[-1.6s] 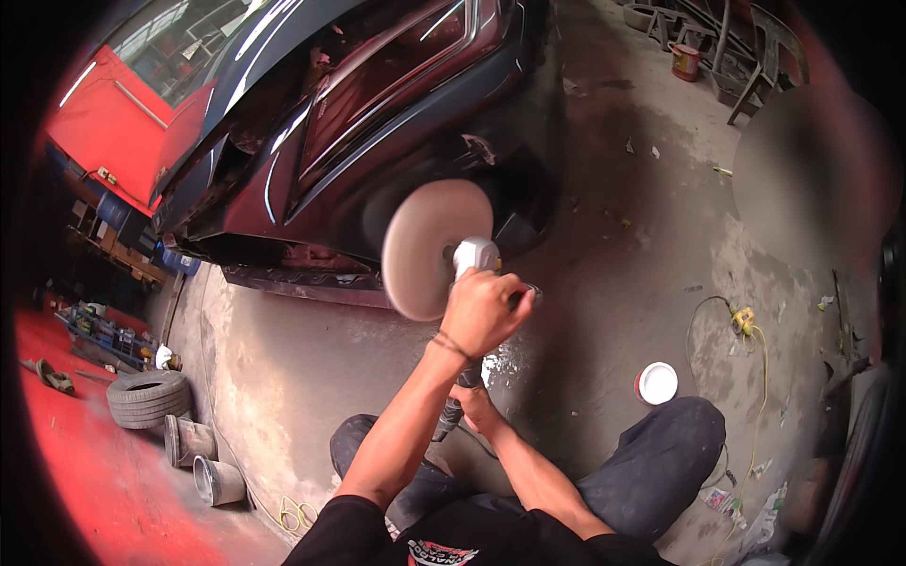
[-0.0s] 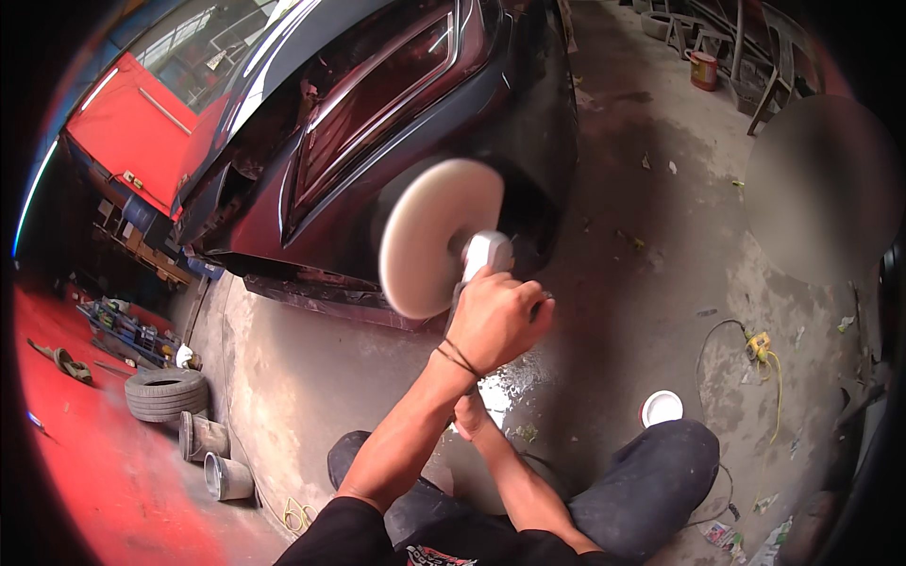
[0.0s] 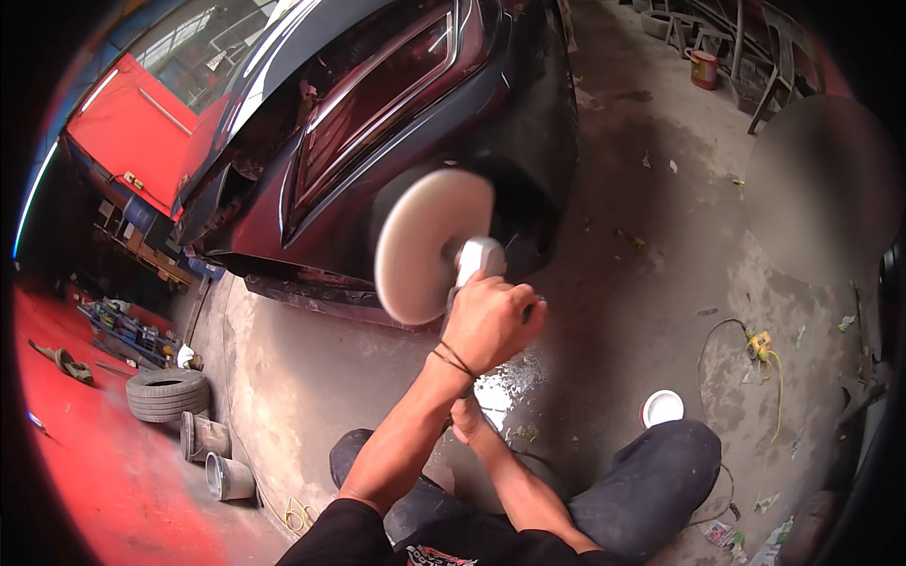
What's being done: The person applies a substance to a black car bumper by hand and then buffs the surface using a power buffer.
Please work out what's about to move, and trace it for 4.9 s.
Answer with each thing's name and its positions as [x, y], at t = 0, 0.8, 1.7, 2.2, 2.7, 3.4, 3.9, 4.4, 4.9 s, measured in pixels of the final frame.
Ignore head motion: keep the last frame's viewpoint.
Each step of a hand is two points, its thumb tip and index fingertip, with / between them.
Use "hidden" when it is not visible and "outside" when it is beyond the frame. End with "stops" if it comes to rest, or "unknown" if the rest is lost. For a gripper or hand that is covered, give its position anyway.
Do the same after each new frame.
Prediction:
power buffer with round foam pad: [476, 267] [478, 272] [453, 284] [513, 224] [411, 305] [519, 240] [433, 295] [507, 262] [512, 266]
left hand: [540, 310]/[529, 310] [539, 304]/[525, 311] [493, 317]/[488, 319] [555, 282]/[543, 290] [421, 345]/[426, 351] [577, 281]/[551, 302] [482, 319]/[472, 338] [565, 272]/[551, 284] [576, 289]/[560, 304]
right hand: [438, 386]/[435, 359] [447, 388]/[441, 362] [434, 388]/[440, 362] [495, 354]/[496, 335] [426, 395]/[428, 367] [469, 362]/[459, 354] [436, 395]/[439, 384] [478, 382]/[480, 377] [491, 377]/[478, 364]

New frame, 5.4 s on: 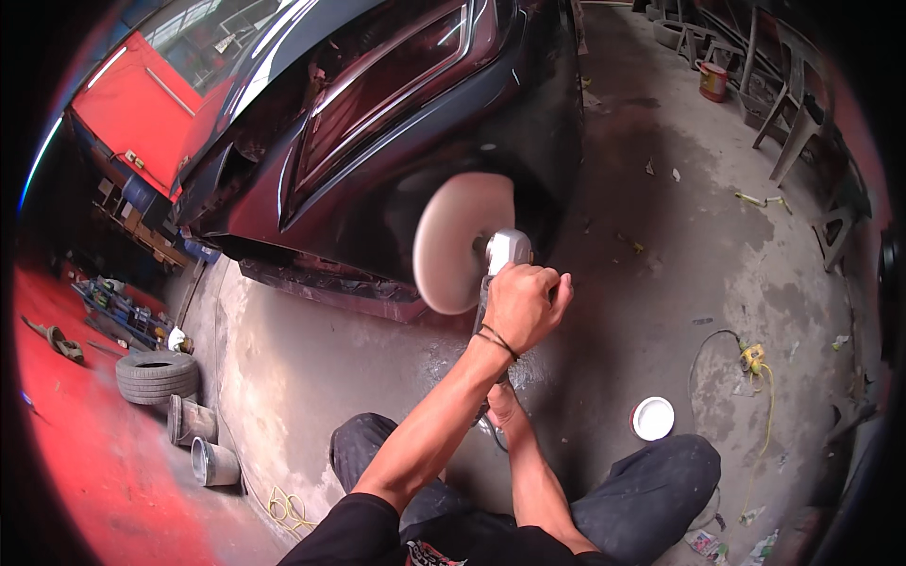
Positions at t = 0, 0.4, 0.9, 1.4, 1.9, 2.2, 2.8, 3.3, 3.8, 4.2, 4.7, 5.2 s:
power buffer with round foam pad: [504, 259] [518, 234] [471, 290] [512, 277] [452, 312] [494, 299] [509, 305] [558, 298] [558, 293] [545, 278] [548, 301] [497, 317]
left hand: [566, 279]/[550, 295] [577, 272]/[548, 295] [465, 368]/[423, 339] [511, 359]/[500, 342] [459, 393]/[447, 373] [490, 377]/[476, 365] [522, 384]/[513, 377] [590, 354]/[610, 355] [595, 343]/[614, 344] [583, 329]/[603, 332] [587, 353]/[605, 355] [517, 398]/[505, 387]
right hand: [472, 372]/[470, 351] [463, 365]/[462, 342] [432, 385]/[436, 369] [460, 386]/[457, 384] [413, 416]/[418, 403] [442, 408]/[444, 382] [481, 422]/[480, 420] [589, 416]/[592, 421] [594, 409]/[598, 412] [587, 394]/[589, 399] [589, 420]/[591, 424] [487, 447]/[485, 442]

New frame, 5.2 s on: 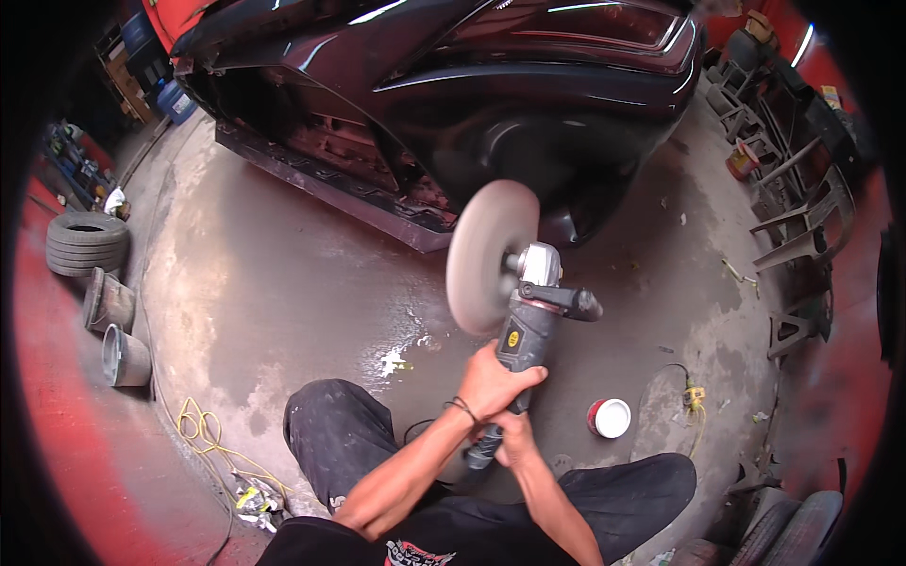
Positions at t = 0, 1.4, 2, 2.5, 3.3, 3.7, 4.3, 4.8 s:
power buffer with round foam pad: [534, 283] [492, 284] [413, 310] [406, 334] [505, 312] [501, 234] [238, 247] [326, 239]
left hand: [540, 371]/[519, 355] [454, 338]/[435, 301] [380, 378]/[353, 347] [373, 399]/[342, 369] [460, 370]/[434, 333] [505, 394]/[491, 311] [338, 330]/[348, 268] [389, 363]/[396, 295]
right hand: [484, 413]/[479, 406] [394, 331]/[371, 310] [312, 379]/[298, 375] [301, 403]/[286, 394] [403, 362]/[365, 358] [407, 379]/[413, 350] [405, 366]/[388, 360] [409, 413]/[407, 366]

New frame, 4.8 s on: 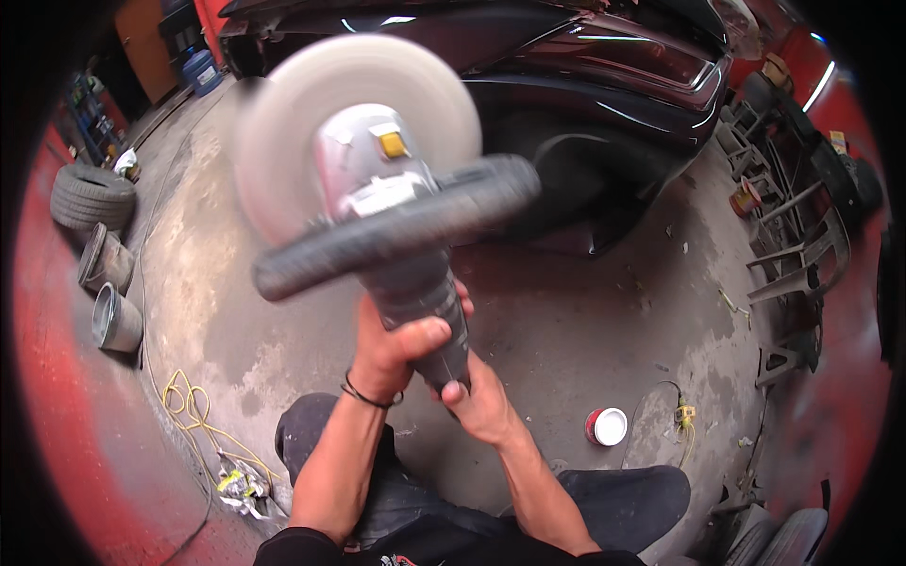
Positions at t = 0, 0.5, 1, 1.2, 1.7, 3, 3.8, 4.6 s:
power buffer with round foam pad: [382, 207] [558, 294] [578, 263] [629, 252] [521, 270] [581, 260] [549, 273] [539, 287]
left hand: [441, 328]/[445, 269] [554, 377]/[535, 352] [549, 337]/[532, 294] [583, 317]/[573, 270] [495, 333]/[487, 287] [565, 339]/[551, 304] [535, 343]/[519, 317] [527, 348]/[508, 317]
right hand: [444, 386]/[434, 348] [471, 425]/[486, 409] [473, 374]/[491, 338] [529, 344]/[510, 314] [438, 355]/[458, 318] [546, 386]/[493, 339] [509, 388]/[463, 357] [449, 379]/[444, 371]

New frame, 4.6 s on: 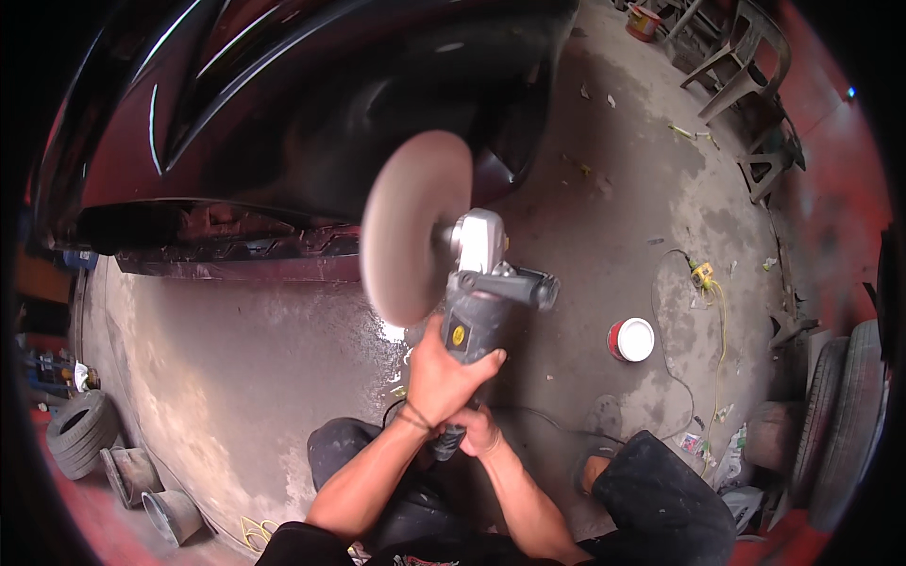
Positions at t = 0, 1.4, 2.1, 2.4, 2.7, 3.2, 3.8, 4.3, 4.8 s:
power buffer with round foam pad: [476, 266] [443, 326] [285, 331] [340, 336] [390, 321] [313, 328] [395, 336] [296, 323] [418, 334]
left hand: [500, 353]/[461, 326] [477, 402]/[455, 368] [316, 340]/[338, 331] [385, 354]/[403, 346] [438, 361]/[442, 347] [353, 347]/[372, 338] [435, 382]/[439, 368] [332, 346]/[346, 339] [462, 373]/[450, 355]
right hand: [444, 415]/[434, 409] [460, 438]/[458, 424] [375, 391]/[391, 368] [448, 412]/[455, 386] [482, 423]/[491, 402] [413, 396]/[425, 374] [470, 441]/[482, 422] [384, 395]/[394, 372] [483, 419]/[490, 404]

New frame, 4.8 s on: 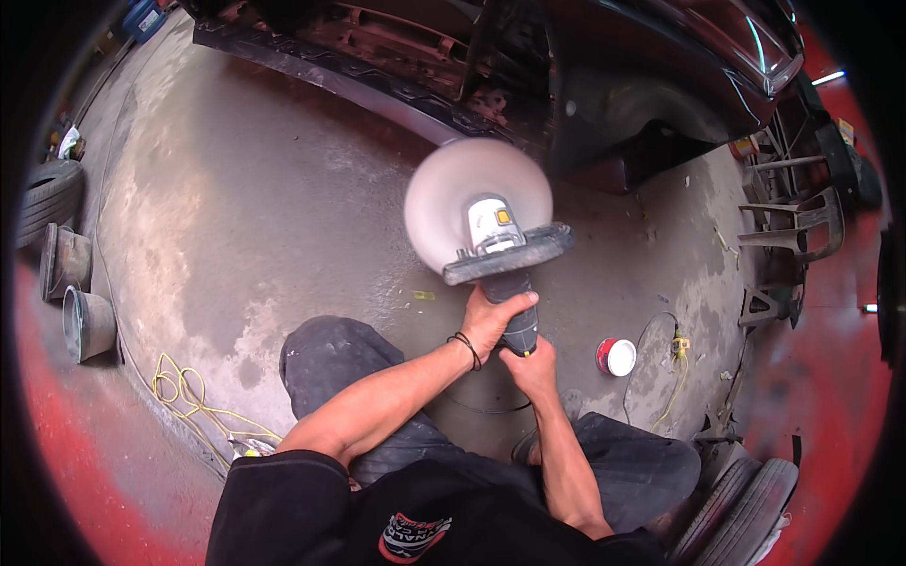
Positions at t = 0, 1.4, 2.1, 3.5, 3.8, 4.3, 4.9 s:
power buffer with round foam pad: [497, 248] [472, 250] [496, 247] [394, 141] [413, 150] [413, 142] [370, 153]
left hand: [533, 295]/[515, 279] [515, 296]/[499, 285] [537, 293]/[519, 282] [439, 173]/[437, 179] [455, 190]/[453, 194] [446, 188]/[439, 192] [403, 185]/[407, 195]
right hand: [505, 349]/[513, 340] [494, 353]/[501, 338] [516, 348]/[523, 332] [437, 256]/[451, 248] [443, 269]/[458, 259] [419, 267]/[433, 262] [401, 270]/[417, 262]

